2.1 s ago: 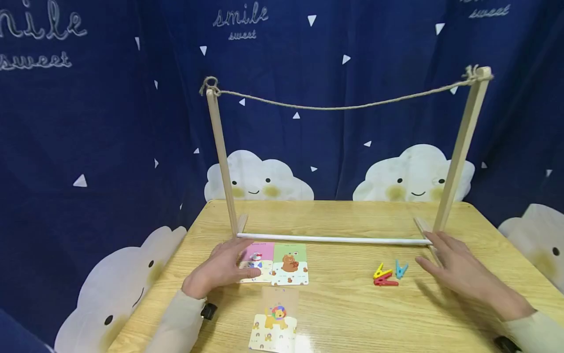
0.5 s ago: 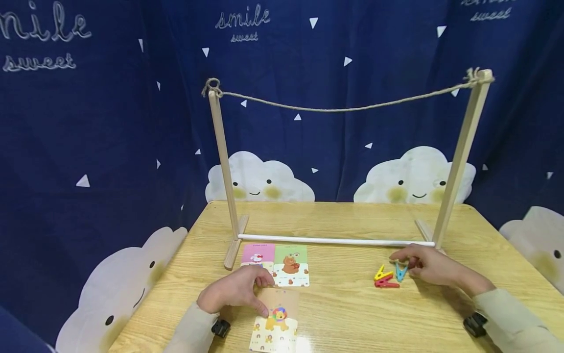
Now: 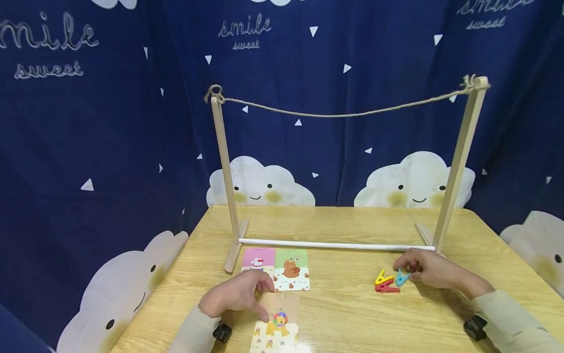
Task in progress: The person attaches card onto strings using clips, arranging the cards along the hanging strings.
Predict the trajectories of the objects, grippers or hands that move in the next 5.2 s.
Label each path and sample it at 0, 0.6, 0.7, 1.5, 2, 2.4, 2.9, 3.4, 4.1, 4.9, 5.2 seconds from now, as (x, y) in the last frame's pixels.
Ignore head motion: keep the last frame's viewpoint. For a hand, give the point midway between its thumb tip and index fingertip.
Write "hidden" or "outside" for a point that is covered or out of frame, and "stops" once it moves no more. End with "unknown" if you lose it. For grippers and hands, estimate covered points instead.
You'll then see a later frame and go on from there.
tan and yellow lion card: (278, 324) (277, 321) (277, 322) (275, 317) (277, 311) (274, 294) (267, 256) (266, 232) (267, 207) (272, 184) (271, 178)
blue clothespin: (402, 277) (400, 272) (400, 272) (393, 252) (386, 242) (374, 236) (361, 228) (352, 223) (345, 213) (339, 198) (338, 193)
left hand: (273, 305) (273, 303) (273, 303) (271, 294) (272, 286) (270, 269) (263, 232) (261, 214) (257, 190) (263, 167) (261, 160)
right hand: (402, 273) (405, 270) (404, 269) (398, 249) (390, 240) (379, 232) (362, 222) (354, 219) (345, 206) (342, 193) (342, 187)

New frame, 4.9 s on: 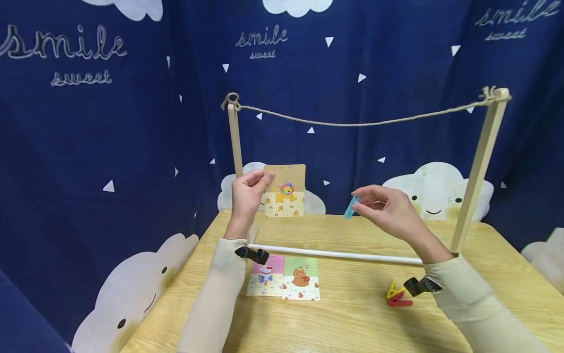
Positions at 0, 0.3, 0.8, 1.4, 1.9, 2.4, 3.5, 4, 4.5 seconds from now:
tan and yellow lion card: (285, 191) (283, 185) (282, 180) (281, 172) (281, 167) (280, 164) (282, 164) stops
blue clothespin: (352, 207) (351, 202) (345, 180) (338, 139) (333, 106) (318, 99) (297, 108) (296, 115) (295, 118)
left hand: (276, 174) (274, 166) (272, 159) (273, 152) (273, 148) (271, 144) (274, 144) stops
right hand: (355, 202) (355, 197) (351, 174) (345, 132) (341, 98) (325, 90) (304, 99) (302, 106) (301, 109)

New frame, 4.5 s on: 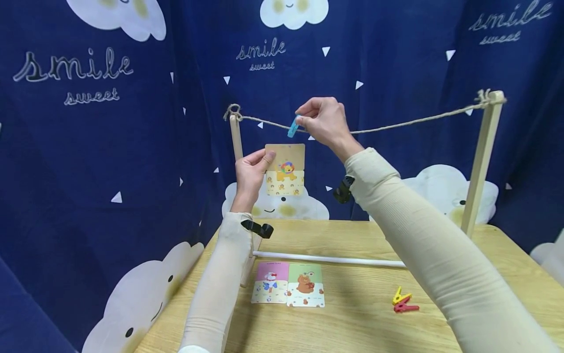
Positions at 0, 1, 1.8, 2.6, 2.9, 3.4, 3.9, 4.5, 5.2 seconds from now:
blue clothespin: (294, 126) (291, 133) (290, 136) (292, 136) (292, 136) (292, 138) (291, 137) (292, 136) (292, 141)
left hand: (276, 150) (277, 147) (278, 145) (281, 145) (280, 146) (281, 147) (280, 144) (271, 136) (281, 153)
right hand: (300, 117) (297, 122) (294, 125) (296, 126) (295, 127) (294, 126) (294, 127) (294, 126) (311, 115)

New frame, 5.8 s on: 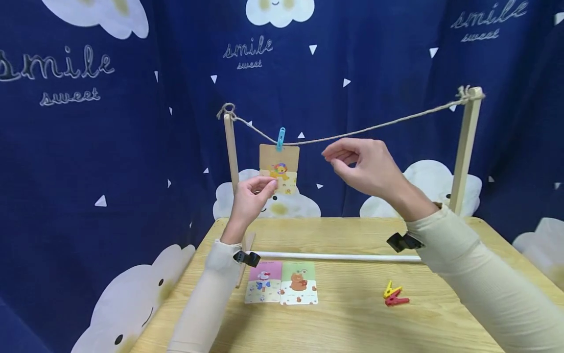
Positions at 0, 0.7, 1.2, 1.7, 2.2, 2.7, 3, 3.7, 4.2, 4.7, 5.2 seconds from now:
left hand: (279, 182) (284, 206) (283, 226) (292, 245) (296, 261) (295, 265) (296, 268) (299, 274) stops
right hand: (331, 159) (374, 224) (389, 251) (396, 269) (403, 285) (410, 294) (412, 295) (408, 301) stops

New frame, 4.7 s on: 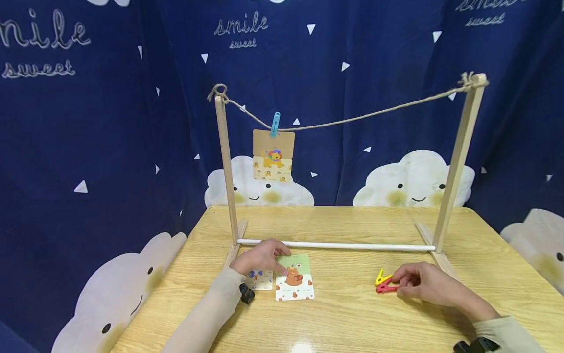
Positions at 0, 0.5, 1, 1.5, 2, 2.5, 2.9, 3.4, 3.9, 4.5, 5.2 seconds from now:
green and white bear card: (294, 277) (294, 278) (294, 277) (294, 277) (294, 277) (294, 276) (295, 276) (295, 273) (296, 273) (296, 272) (299, 264)
red clothespin: (387, 287) (388, 287) (388, 286) (387, 288) (387, 288) (386, 290) (386, 283) (388, 277) (389, 275) stops
left hand: (293, 263) (293, 263) (293, 264) (293, 263) (293, 263) (292, 261) (290, 258) (291, 254) (292, 253) (293, 252) (292, 246)
right hand: (397, 287) (397, 285) (395, 284) (395, 287) (393, 286) (396, 288) (398, 284) (399, 278) (401, 275) (400, 268) (399, 266)

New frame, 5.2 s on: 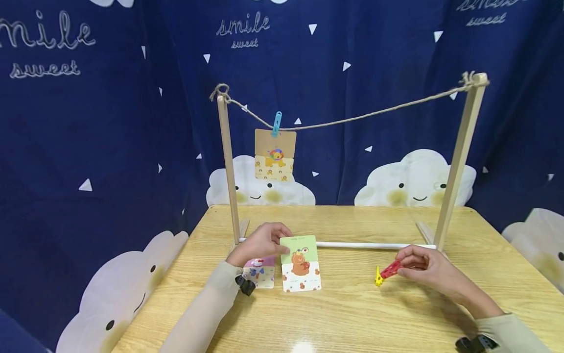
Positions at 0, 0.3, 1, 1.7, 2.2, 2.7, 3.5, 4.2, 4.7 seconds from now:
green and white bear card: (300, 263) (301, 259) (303, 252) (302, 241) (310, 229) (314, 220) (319, 202) (324, 191) (324, 186)
red clothespin: (391, 270) (391, 269) (392, 269) (390, 268) (389, 268) (389, 269) (387, 268) (381, 255) (366, 235)
left hand: (294, 245) (294, 244) (297, 238) (296, 226) (303, 216) (306, 209) (309, 192) (312, 182) (312, 175)
right hand: (400, 265) (399, 264) (400, 264) (398, 262) (396, 262) (395, 262) (394, 262) (388, 249) (373, 230)

